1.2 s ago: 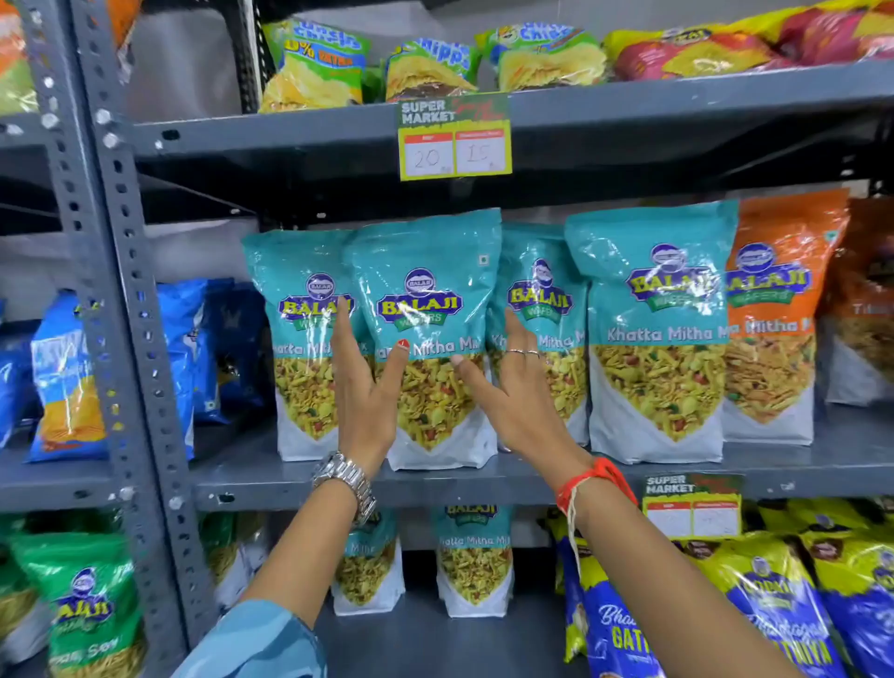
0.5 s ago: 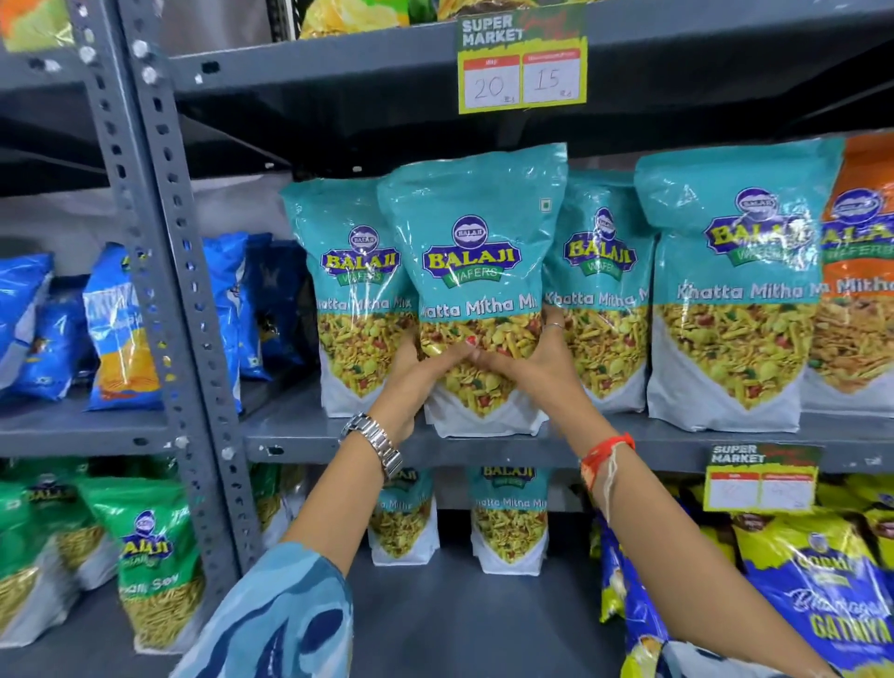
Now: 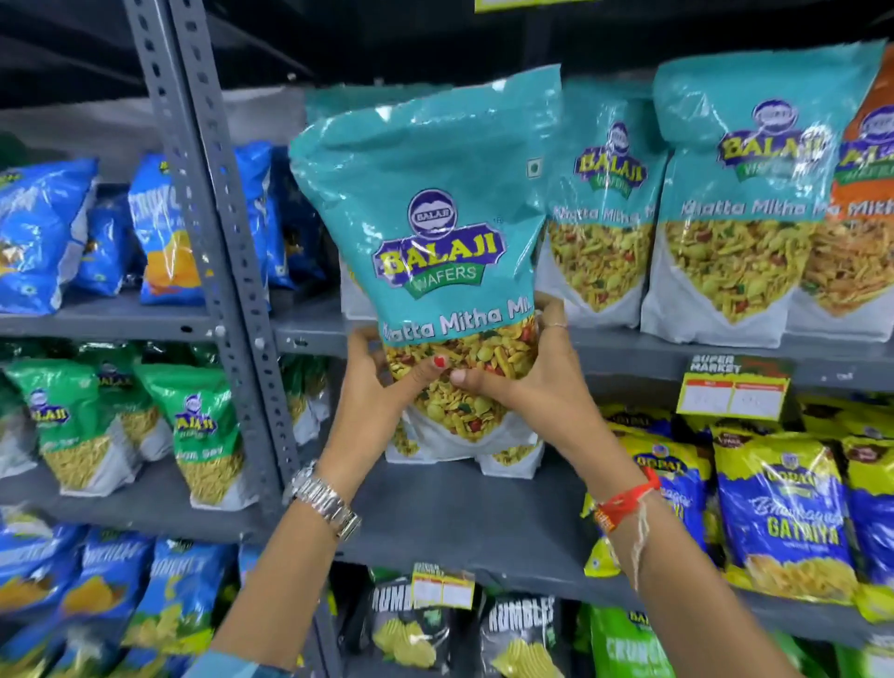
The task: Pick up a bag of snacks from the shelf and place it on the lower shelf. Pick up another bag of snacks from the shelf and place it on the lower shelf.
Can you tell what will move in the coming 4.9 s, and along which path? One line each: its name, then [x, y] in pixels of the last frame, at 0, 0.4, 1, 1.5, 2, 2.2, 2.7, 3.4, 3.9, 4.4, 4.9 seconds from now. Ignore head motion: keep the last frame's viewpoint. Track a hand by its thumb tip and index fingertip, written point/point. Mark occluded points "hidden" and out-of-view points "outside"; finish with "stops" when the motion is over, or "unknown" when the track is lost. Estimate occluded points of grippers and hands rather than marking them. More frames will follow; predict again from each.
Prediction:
teal Balaji Khatta Mitha snack bag: [440, 268] [427, 428] [386, 438] [377, 429] [392, 428] stops
teal Balaji Khatta Mitha snack bag: [747, 199] [747, 199] [747, 199] [747, 199] [747, 199] [747, 199] [738, 198] [805, 213] [638, 409] [527, 457] [510, 455]
left hand: [450, 363]/[402, 331] [409, 490]/[382, 454] [372, 481]/[350, 455] [384, 473]/[344, 447] [558, 420]/[548, 387] [681, 323]/[673, 290] [742, 231]/[672, 223] [783, 292]/[696, 243] [635, 482]/[571, 421] [520, 502]/[486, 463] [494, 490]/[468, 454]
right hand: [447, 379]/[508, 302] [420, 508]/[460, 448] [372, 488]/[406, 457] [401, 493]/[439, 453] [629, 424]/[641, 400] [767, 342]/[787, 317] [736, 270]/[789, 243] [785, 319]/[848, 268] [619, 505]/[674, 457] [515, 515]/[557, 488] [496, 504]/[537, 478]

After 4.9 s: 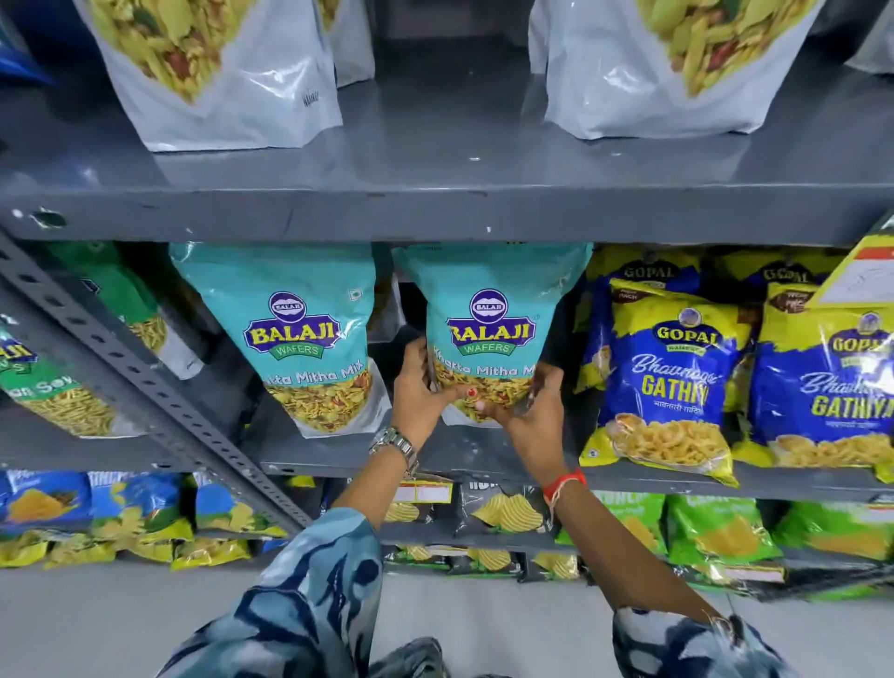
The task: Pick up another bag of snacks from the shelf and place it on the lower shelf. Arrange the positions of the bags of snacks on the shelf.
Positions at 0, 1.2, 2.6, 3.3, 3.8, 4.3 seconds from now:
teal Balaji Khatta Mitha snack bag: [670, 59] [670, 59] outside outside stops
teal Balaji Khatta Mitha snack bag: [210, 67] [210, 67] [210, 67] [210, 67] [210, 67] outside
left hand: [471, 388]/[434, 342] outside outside unknown
right hand: [475, 405]/[526, 367] outside outside unknown

